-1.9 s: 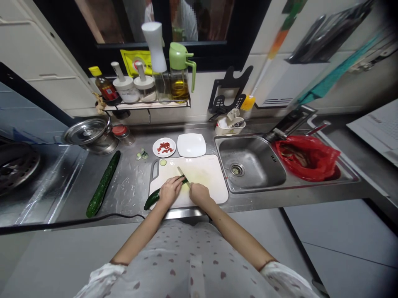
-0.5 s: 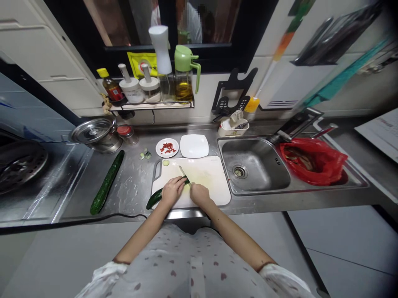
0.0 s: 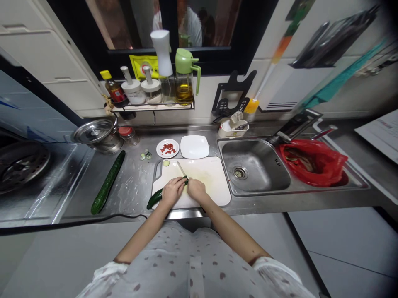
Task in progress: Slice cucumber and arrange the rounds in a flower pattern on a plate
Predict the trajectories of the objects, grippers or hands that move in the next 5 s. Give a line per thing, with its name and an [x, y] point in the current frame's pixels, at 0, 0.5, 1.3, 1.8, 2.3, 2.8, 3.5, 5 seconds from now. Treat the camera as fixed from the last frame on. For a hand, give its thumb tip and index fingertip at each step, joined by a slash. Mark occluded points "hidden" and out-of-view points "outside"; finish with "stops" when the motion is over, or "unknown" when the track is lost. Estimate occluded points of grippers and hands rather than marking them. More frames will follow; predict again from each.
kitchen knife with black handle: [187, 178] [189, 182] [187, 178] [195, 181] [194, 182] [198, 185] [203, 183] [206, 182]
thin cucumber round: hidden hidden hidden hidden [192, 179] [191, 179] [169, 170] [169, 163]
left hand: [184, 184]/[187, 179] [184, 184]/[187, 179] [184, 184]/[187, 179] [184, 183]/[187, 178] [179, 180]/[179, 176] [190, 181]/[190, 176] [173, 169]/[172, 166] [167, 165]/[167, 164]
right hand: [189, 183]/[189, 183] [194, 190]/[193, 189] [190, 183]/[190, 182] [201, 185]/[200, 186] [203, 187]/[201, 183] [202, 188]/[200, 180] [212, 190]/[210, 182] [215, 189]/[213, 184]

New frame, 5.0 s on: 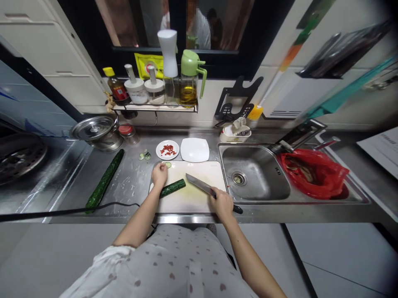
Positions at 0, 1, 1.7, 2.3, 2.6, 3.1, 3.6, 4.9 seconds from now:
kitchen knife with black handle: [204, 187] [191, 183] [187, 182] [191, 191] [188, 186] [190, 190] [188, 187] [186, 185]
left hand: [165, 167]/[165, 165] [181, 187]/[184, 182] stops
right hand: [212, 195]/[211, 189] [197, 192]/[196, 192] [193, 193]/[192, 192] [197, 201]/[195, 201] [194, 196]/[192, 195] [196, 200]/[194, 200] [194, 196]/[192, 196] [193, 195]/[191, 194]

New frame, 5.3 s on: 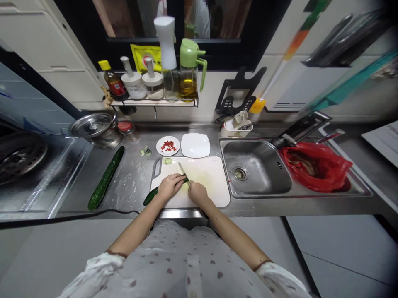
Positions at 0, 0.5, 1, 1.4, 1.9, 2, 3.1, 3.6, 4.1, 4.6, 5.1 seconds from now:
kitchen knife with black handle: [187, 178] [188, 180] [187, 178] [190, 187] [186, 178] [186, 177] [194, 193] [199, 191] [201, 188] stops
thin cucumber round: hidden hidden hidden hidden hidden hidden hidden hidden [194, 183] [190, 184] [172, 166]
left hand: [183, 181]/[186, 178] [183, 181]/[186, 177] [182, 181]/[186, 178] [182, 181]/[186, 178] [182, 181]/[186, 178] [182, 181]/[186, 178] [183, 182]/[186, 178] [182, 180]/[184, 176] [183, 177]/[183, 171] [190, 186]/[190, 182] [178, 168]/[175, 165]
right hand: [192, 187]/[190, 186] [193, 189]/[192, 188] [192, 188]/[189, 186] [196, 195]/[194, 194] [191, 187]/[189, 185] [189, 184]/[188, 182] [201, 203]/[199, 202] [209, 202]/[207, 202] [212, 195]/[209, 184] [209, 194]/[205, 184] [214, 196]/[210, 185]

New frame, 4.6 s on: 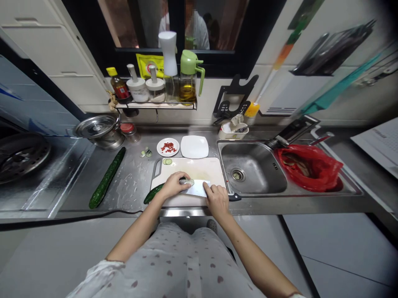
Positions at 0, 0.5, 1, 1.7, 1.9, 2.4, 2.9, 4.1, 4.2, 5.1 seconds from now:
kitchen knife with black handle: [200, 188] [201, 188] [205, 186] [206, 177] [205, 175] [194, 178] [189, 179] [190, 183] [189, 182] [188, 181]
thin cucumber round: [190, 182] [173, 166] [173, 164] stops
left hand: [189, 184]/[190, 180] [178, 168]/[175, 165] unknown
right hand: [208, 192]/[204, 182] [212, 194]/[209, 183] [216, 194]/[214, 184] [213, 186]/[210, 183] [210, 184]/[208, 185] [198, 186]/[198, 188] [194, 187]/[194, 188] [196, 192]/[195, 193] [195, 191]/[194, 191] [193, 190]/[191, 190]

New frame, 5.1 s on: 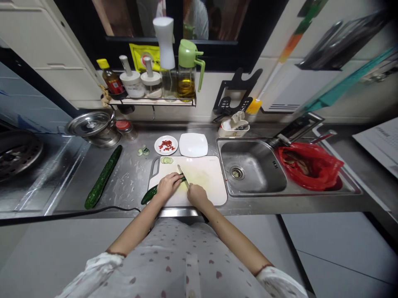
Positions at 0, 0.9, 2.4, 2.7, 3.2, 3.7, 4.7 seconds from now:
right hand: [192, 190]/[190, 189] [192, 191]/[190, 191] [192, 190]/[190, 190] [192, 191]/[191, 191] [196, 197]/[194, 197] [191, 188]/[189, 188] [200, 185]/[197, 182]

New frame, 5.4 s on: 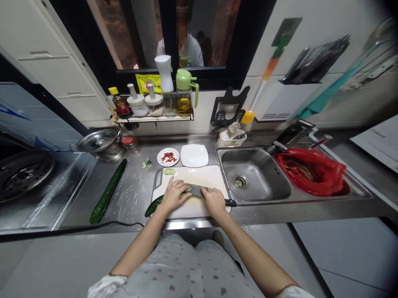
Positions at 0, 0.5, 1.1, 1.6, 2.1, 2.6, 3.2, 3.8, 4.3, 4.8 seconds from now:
kitchen knife with black handle: [197, 191] [201, 188] [209, 189] [207, 188] [206, 188] [202, 184] [193, 185] [189, 187] [190, 190] [191, 194]
thin cucumber round: [188, 189] [188, 189] [172, 173] stops
left hand: [191, 194]/[191, 189] [190, 188]/[192, 187] [172, 173]/[171, 171] [172, 172]/[172, 171] [173, 174]/[173, 173] [179, 186]/[180, 185] [183, 188]/[184, 187] stops
right hand: [204, 194]/[202, 187] [210, 195]/[209, 189] [215, 195]/[216, 191] [214, 195]/[215, 191] [212, 194]/[213, 190] [208, 193]/[207, 192] [198, 194]/[198, 195] [194, 196]/[194, 196] [196, 201]/[195, 201] [199, 204]/[197, 205]

